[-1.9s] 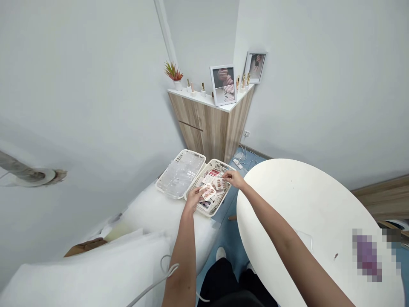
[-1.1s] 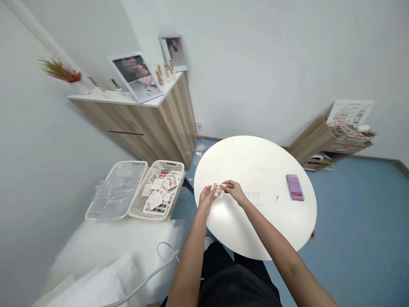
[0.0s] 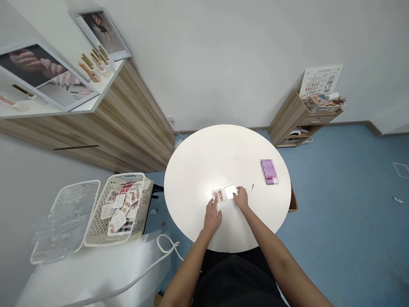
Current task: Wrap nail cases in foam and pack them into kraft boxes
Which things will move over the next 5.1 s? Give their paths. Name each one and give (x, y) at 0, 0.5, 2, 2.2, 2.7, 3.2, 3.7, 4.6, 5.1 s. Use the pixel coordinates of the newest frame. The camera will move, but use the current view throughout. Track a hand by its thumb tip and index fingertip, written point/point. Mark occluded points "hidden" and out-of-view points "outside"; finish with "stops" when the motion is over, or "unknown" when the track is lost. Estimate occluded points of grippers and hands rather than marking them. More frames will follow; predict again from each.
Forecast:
pink press-on nail card: (219, 196) (226, 196) outside stops
clear plastic nail case: (226, 194) (225, 195) (231, 178) stops
stack of white foam sheets: (89, 277) (89, 277) (89, 277) (89, 277) outside outside outside outside outside
left hand: (218, 211)/(217, 198) (221, 211)/(223, 200) outside outside outside outside outside outside outside
right hand: (236, 193)/(236, 188) (230, 203)/(223, 197) (135, 281)/(125, 270) outside outside outside outside outside outside

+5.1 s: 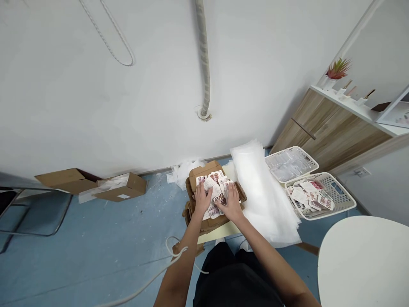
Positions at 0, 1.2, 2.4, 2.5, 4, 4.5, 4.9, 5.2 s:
large bunch of nail cards: (215, 189) (216, 186) (215, 180) (215, 179) (293, 163) (307, 188) (309, 188) (313, 194)
left hand: (211, 188)/(204, 180) (220, 184)/(212, 174) (215, 180)/(212, 170) (215, 180)/(211, 169) (298, 165)/(288, 150) (326, 180)/(321, 173) (310, 183)/(315, 179) (270, 181)/(273, 178)
right hand: (216, 202)/(228, 183) (211, 204)/(221, 184) (215, 207)/(213, 188) (216, 206)/(212, 188) (296, 189)/(292, 174) (313, 197)/(321, 182) (320, 192)/(326, 184) (280, 179)/(281, 170)

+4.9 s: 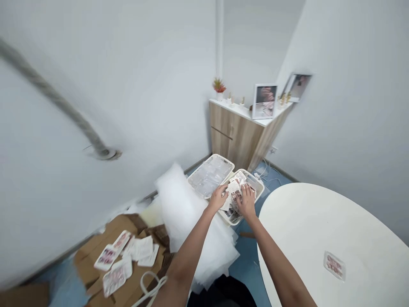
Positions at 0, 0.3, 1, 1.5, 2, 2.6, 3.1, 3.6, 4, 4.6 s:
small bunch of nail cards: (118, 275) (118, 275) (117, 281) (123, 283) (125, 277) (134, 238) (224, 199) hidden hidden hidden
small bunch of white-backed nail cards: (145, 251) (145, 251) (133, 256) (127, 264) (130, 264) (172, 210) (236, 201) hidden hidden hidden
purple press-on nail card: (107, 257) (107, 257) (107, 257) (107, 257) (107, 257) (107, 257) (107, 257) (107, 257) (110, 262) (111, 265)
rose press-on nail card: (121, 241) (121, 241) (121, 241) (121, 241) (121, 241) (121, 241) (121, 241) (121, 241) (124, 248) (132, 252)
left hand: (227, 193)/(230, 186) (184, 217)/(187, 211) (110, 261)/(119, 249) (130, 292)/(114, 276) (119, 292)/(119, 271) (129, 249)/(132, 232) (220, 203)/(221, 193) (151, 230)/(149, 220) (113, 267)/(104, 255) (110, 269)/(110, 261)
right hand: (238, 196)/(241, 185) (193, 209)/(192, 198) (146, 262)/(139, 251) (130, 269)/(130, 249) (132, 263)/(128, 249) (170, 216)/(172, 205) (235, 206)/(239, 195) (183, 217)/(181, 207) (129, 258)/(116, 249) (125, 257)/(125, 253)

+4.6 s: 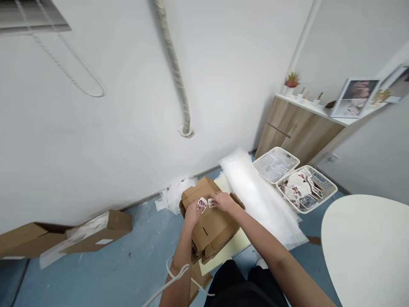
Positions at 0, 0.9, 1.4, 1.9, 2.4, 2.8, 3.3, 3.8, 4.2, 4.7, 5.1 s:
rose press-on nail card: (212, 202) (311, 194) hidden hidden hidden hidden hidden hidden hidden hidden hidden
single white foam sheet: hidden hidden hidden (256, 202) (268, 204) (379, 258) (392, 290) (390, 284) (381, 264) (380, 266) outside
right hand: (214, 202)/(213, 199) (317, 197)/(315, 188) (255, 205)/(252, 198) (258, 209)/(256, 211) (312, 230)/(301, 218) outside outside outside outside outside outside

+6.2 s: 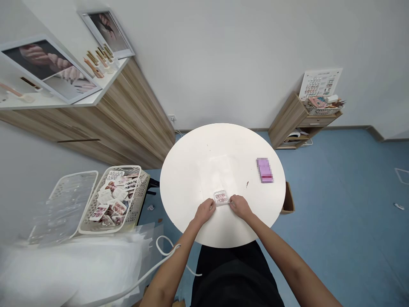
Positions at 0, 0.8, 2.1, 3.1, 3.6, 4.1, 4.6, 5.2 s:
left hand: (213, 204)/(215, 207) (215, 205)/(221, 194) (216, 189)/(216, 186) (221, 207)/(224, 194) (206, 200)/(204, 198) (218, 196)/(219, 198) (221, 204)/(224, 196) (216, 201)/(222, 192)
right hand: (232, 203)/(230, 203) (230, 197)/(224, 192) (224, 190)/(223, 186) (227, 198)/(224, 193) (222, 212)/(215, 198) (223, 214)/(216, 198) (230, 206)/(222, 201) (226, 196)/(218, 183)

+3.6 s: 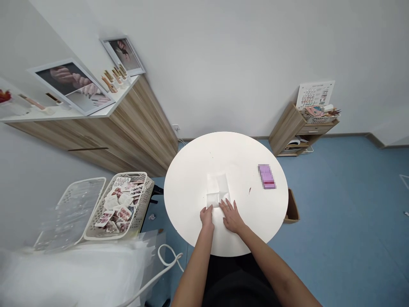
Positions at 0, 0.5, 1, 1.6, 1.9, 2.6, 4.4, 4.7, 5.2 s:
single white foam sheet: (217, 191) (222, 189) (222, 190) (221, 189) (221, 184) (219, 180) (207, 217) stops
left hand: (209, 206)/(207, 204) (222, 201)/(222, 203) (225, 209)/(227, 201) (220, 206)/(225, 197) (219, 195)/(223, 192) (216, 189)/(218, 184) outside outside outside
right hand: (226, 218)/(218, 203) (227, 220)/(219, 204) (234, 212)/(225, 206) (229, 201)/(221, 188) (229, 196)/(222, 189) (223, 183)/(226, 181) outside outside outside

